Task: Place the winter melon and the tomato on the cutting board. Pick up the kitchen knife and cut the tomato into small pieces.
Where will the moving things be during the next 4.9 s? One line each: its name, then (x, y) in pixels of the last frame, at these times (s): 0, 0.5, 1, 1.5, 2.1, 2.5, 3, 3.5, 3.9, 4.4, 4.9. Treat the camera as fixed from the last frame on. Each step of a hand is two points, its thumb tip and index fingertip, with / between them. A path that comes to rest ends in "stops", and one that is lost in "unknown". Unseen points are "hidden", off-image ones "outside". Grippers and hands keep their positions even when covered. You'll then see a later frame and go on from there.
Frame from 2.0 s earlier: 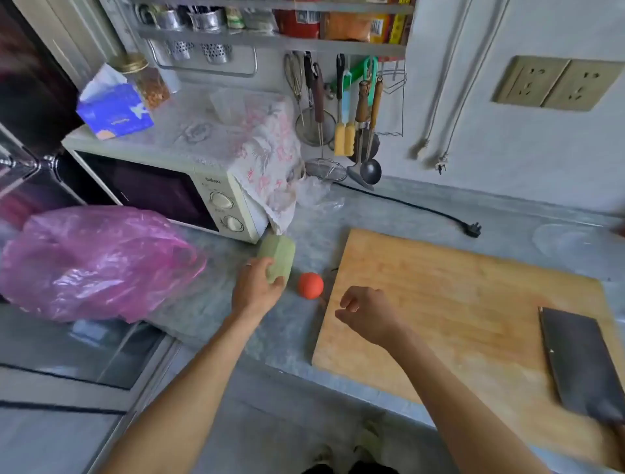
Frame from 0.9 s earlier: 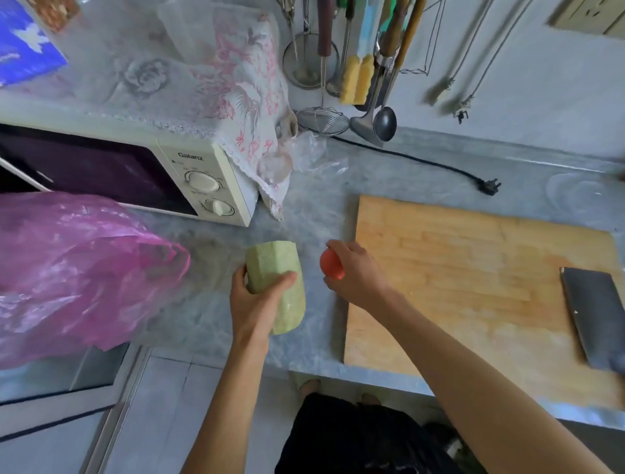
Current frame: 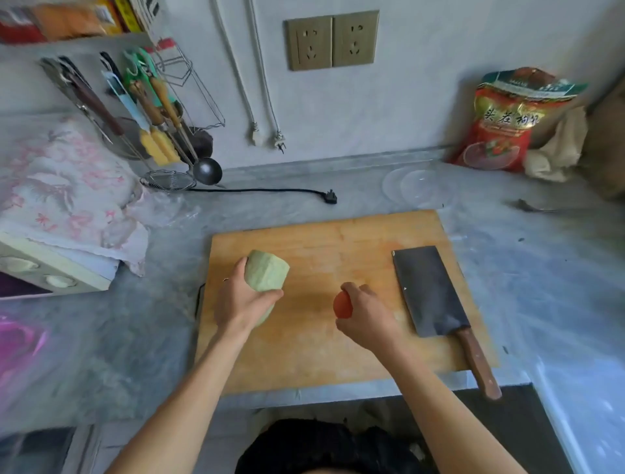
pale green peeled winter melon: (263, 281) (242, 293) (250, 292) stops
red tomato: (344, 304) (347, 291) (357, 287) (368, 291) (361, 289) (354, 284) (361, 279) (352, 270) (358, 278) (356, 282) (354, 285)
cleaver with wooden handle: (435, 303) (435, 303) (435, 303) (428, 297) (400, 268) (404, 271) (405, 270) (395, 272) (395, 268) (375, 270) (369, 276)
left hand: (286, 292)/(249, 257) (297, 282)/(280, 260) (360, 294)/(358, 273) (376, 297)/(376, 281) (370, 302)/(358, 269) (361, 282)/(345, 272) (365, 274)/(356, 270) (359, 284)/(350, 257) (355, 270)/(353, 275) (360, 293)/(358, 276) (358, 293)/(360, 281)
right hand: (340, 320)/(343, 285) (357, 301)/(345, 278) (439, 306)/(444, 294) (454, 335)/(461, 331) (426, 305)/(428, 295) (428, 304)/(430, 294) (418, 305)/(424, 297) (411, 309)/(407, 306) (413, 300)/(418, 309) (399, 295)/(403, 320) (395, 297)/(400, 326)

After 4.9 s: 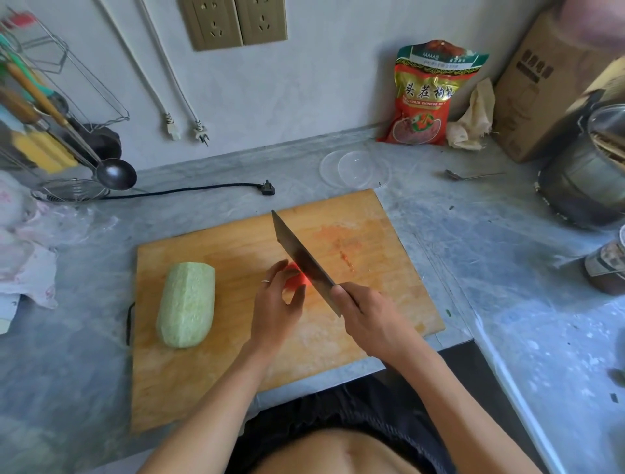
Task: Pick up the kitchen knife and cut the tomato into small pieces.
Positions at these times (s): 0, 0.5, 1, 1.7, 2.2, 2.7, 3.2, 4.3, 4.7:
red tomato: (296, 278) (294, 282) (297, 279) (296, 270) (302, 268) (306, 267) (306, 267) (321, 259) (324, 257)
cleaver with wooden handle: (309, 266) (294, 263) (293, 262) (288, 262) (294, 264) (293, 262) (289, 259) (352, 251) (355, 250)
left hand: (303, 284)/(303, 273) (299, 287)/(302, 280) (299, 286)/(303, 276) (300, 280)/(298, 273) (294, 288)/(295, 278) (290, 296)/(283, 284) (292, 297)/(279, 277) (315, 272)/(322, 248) (324, 271)/(321, 243)
right hand: (334, 284)/(344, 313) (322, 287)/(333, 316) (317, 285)/(324, 311) (313, 288)/(320, 308) (323, 291)/(328, 309) (320, 290)/(324, 308) (313, 283)/(318, 302) (370, 277)/(361, 297) (371, 276)/(361, 293)

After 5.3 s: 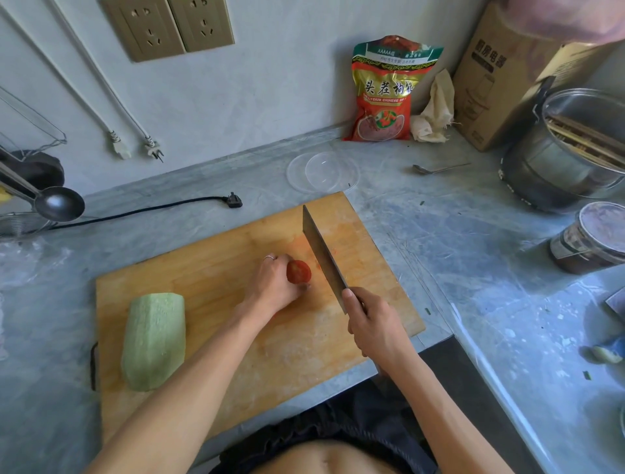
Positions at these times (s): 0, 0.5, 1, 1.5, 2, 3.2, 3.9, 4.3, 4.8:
cleaver with wooden handle: (326, 261) (314, 266) (306, 271) (302, 265) (302, 263) (311, 269) (311, 269) (304, 262) (314, 272)
left hand: (313, 285)/(293, 267) (308, 288)/(294, 271) (306, 283)/(296, 277) (302, 284)/(301, 280) (303, 288)/(297, 278) (303, 286)/(296, 274) (300, 283)/(298, 276) (302, 284)/(297, 275) (300, 290)/(294, 270)
right hand: (348, 288)/(346, 309) (340, 299)/(339, 318) (332, 308)/(337, 336) (326, 301)/(332, 328) (322, 297)/(322, 315) (333, 303)/(343, 331) (332, 300)/(340, 327) (324, 295)/(331, 320) (336, 294)/(339, 323)

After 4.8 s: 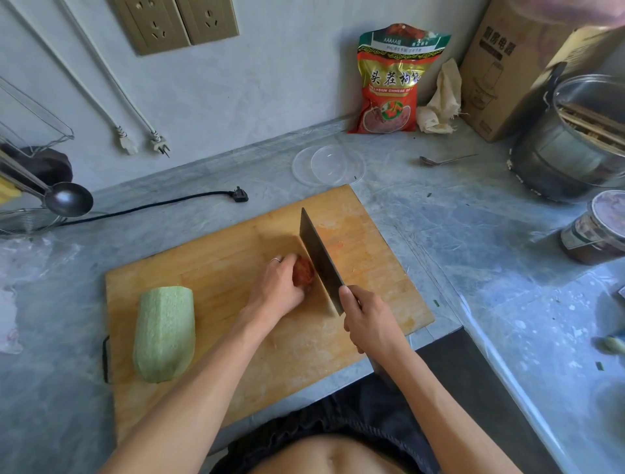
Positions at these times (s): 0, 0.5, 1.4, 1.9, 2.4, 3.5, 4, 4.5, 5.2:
cleaver with wooden handle: (322, 263) (331, 255) (305, 261) (304, 262) (306, 262) (300, 255) (300, 258) (300, 258) (314, 257)
right hand: (344, 285)/(347, 314) (353, 282)/(350, 309) (329, 298)/(339, 326) (329, 300)/(337, 327) (329, 299)/(340, 328) (320, 289)/(326, 313) (321, 296)/(323, 313) (321, 294)/(324, 313) (337, 277)/(339, 303)

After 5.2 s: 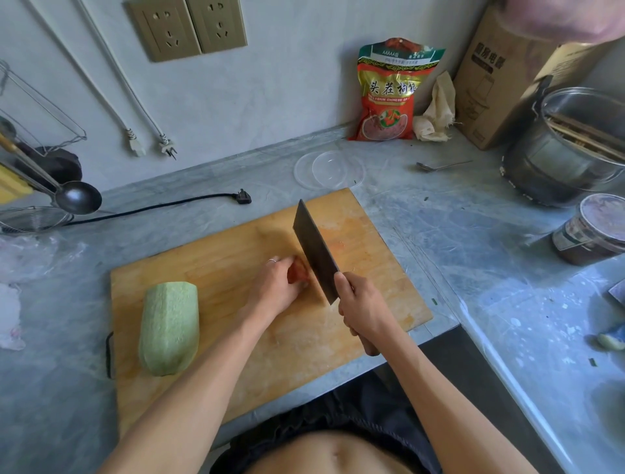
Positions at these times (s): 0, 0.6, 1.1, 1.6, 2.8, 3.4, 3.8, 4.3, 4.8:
cleaver with wooden handle: (317, 253) (302, 260) (301, 260) (303, 261) (296, 253) (306, 257) (311, 259) (300, 259) (298, 259)
right hand: (339, 272)/(341, 298) (327, 297)/(333, 321) (327, 295)/(333, 321) (328, 297)/(338, 325) (318, 286)/(323, 307) (326, 284)/(330, 307) (335, 283)/(342, 310) (325, 296)/(332, 321) (321, 293)/(332, 320)

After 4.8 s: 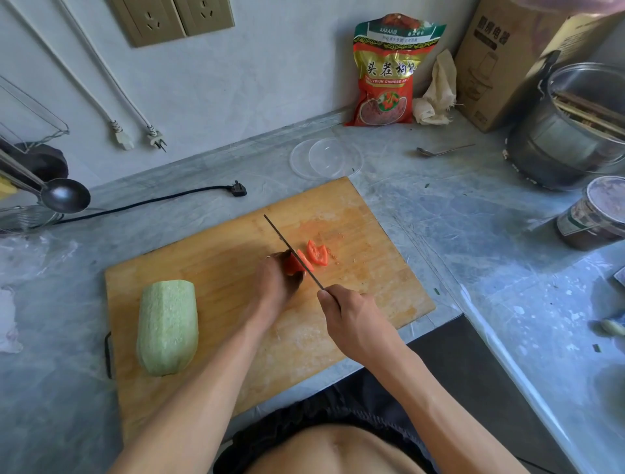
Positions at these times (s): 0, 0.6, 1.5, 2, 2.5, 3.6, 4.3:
cleaver with wooden handle: (296, 254) (298, 250) (300, 255) (313, 254) (303, 250) (298, 253) (292, 240)
right hand: (321, 289)/(333, 316) (322, 284)/(332, 310) (324, 290)/(331, 313) (337, 276)/(340, 303) (328, 285)/(338, 312) (322, 289)/(330, 316) (314, 274)/(321, 295)

